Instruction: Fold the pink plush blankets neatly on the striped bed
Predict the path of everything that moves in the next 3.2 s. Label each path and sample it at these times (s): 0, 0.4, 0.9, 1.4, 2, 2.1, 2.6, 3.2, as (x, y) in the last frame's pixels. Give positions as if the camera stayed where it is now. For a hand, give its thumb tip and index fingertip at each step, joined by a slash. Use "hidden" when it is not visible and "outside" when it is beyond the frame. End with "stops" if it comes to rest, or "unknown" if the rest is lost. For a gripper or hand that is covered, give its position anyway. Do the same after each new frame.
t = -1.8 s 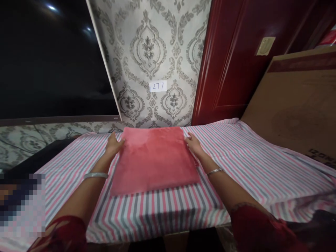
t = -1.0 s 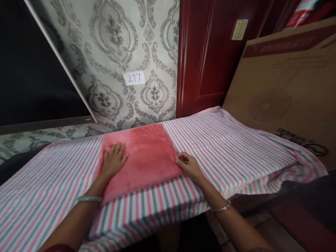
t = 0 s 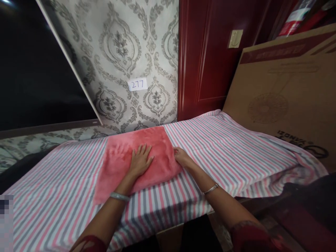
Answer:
left hand: (152, 157)/(150, 147) (150, 160)/(148, 150) (107, 157)/(107, 158) (107, 158)/(105, 164) (100, 194)/(100, 199) (93, 194)/(94, 199) (102, 177)/(102, 180) (127, 161)/(124, 150)

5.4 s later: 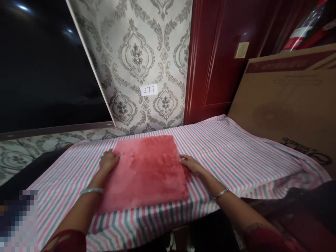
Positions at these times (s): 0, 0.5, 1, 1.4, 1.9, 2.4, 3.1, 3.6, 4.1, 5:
pink plush blanket: (145, 170) (146, 169) (146, 168) (143, 168) (139, 170) (138, 170) (142, 170) (142, 171) (146, 171) (147, 173)
right hand: (178, 161)/(176, 159) (184, 173)/(186, 175) (185, 172)/(185, 173) (181, 171)/(180, 166) (175, 174)/(168, 166) (166, 178)/(164, 177) (187, 170)/(185, 178) (157, 171)/(152, 159) (159, 168)/(159, 157) unknown

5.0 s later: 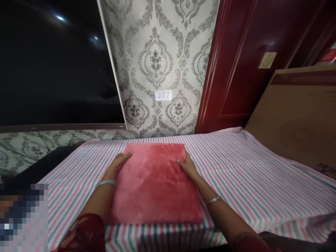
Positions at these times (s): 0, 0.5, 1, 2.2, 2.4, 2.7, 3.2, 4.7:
pink plush blanket: (155, 181) (154, 177) (159, 155) (164, 176) (164, 178) (164, 179) (163, 180) (165, 177)
left hand: (135, 152)/(131, 156) (132, 142)/(132, 144) (119, 163)/(119, 158) (128, 186)/(123, 171) (126, 189)/(123, 178) (133, 168)/(130, 167) (140, 155)/(135, 155) (123, 212)/(137, 188)

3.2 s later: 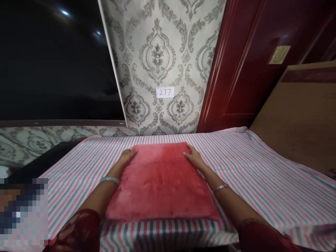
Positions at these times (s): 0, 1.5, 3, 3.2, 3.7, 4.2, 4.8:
left hand: (139, 153)/(134, 153) (120, 210)/(135, 187) (159, 178)/(159, 165) (151, 173)/(148, 162) (153, 156)/(154, 149) (142, 150)/(139, 146) (135, 149)/(133, 146)
right hand: (184, 153)/(185, 144) (208, 202)/(192, 179) (168, 175)/(169, 162) (168, 175)/(169, 162) (162, 156)/(163, 149) (166, 154)/(169, 147) (175, 149)/(178, 144)

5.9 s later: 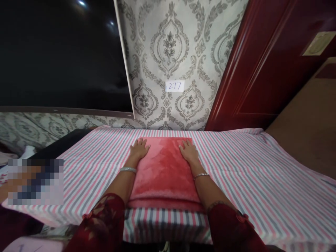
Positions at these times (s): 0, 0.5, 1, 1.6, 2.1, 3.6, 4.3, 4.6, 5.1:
pink plush blanket: (165, 171) (165, 171) (165, 171) (165, 171) (164, 171) (171, 175) (168, 177) (173, 177) (168, 176)
left hand: (149, 145)/(146, 140) (140, 152)/(135, 145) (160, 173)/(159, 159) (132, 178)/(128, 166) (128, 176)/(126, 168) (125, 183)/(124, 170) (127, 202)/(127, 176) (121, 194)/(123, 172) (122, 191)/(123, 173)
right hand: (180, 145)/(183, 141) (180, 144)/(183, 140) (165, 168)/(166, 157) (197, 186)/(196, 172) (200, 189)/(201, 175) (210, 188)/(208, 177) unknown

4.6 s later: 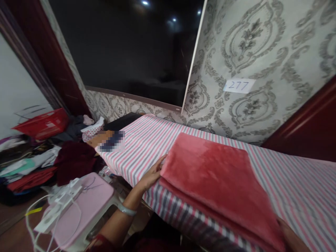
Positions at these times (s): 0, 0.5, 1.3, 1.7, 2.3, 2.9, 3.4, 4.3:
pink plush blanket: (215, 178) (211, 175) (212, 176) (211, 175) (209, 171) (205, 171) stops
left hand: (167, 170)/(168, 154) (169, 169)/(167, 155) (168, 171)/(164, 170) (167, 164)/(166, 167) (177, 162)/(171, 149) (188, 170)/(185, 156) (186, 170)/(184, 155) (169, 184)/(175, 167)
right hand: (275, 221)/(265, 209) (264, 218)/(261, 212) (268, 214)/(270, 220) (267, 214)/(268, 219) (249, 187)/(251, 172) (223, 178)/(225, 168) (222, 154)/(227, 149) (264, 227)/(263, 203)

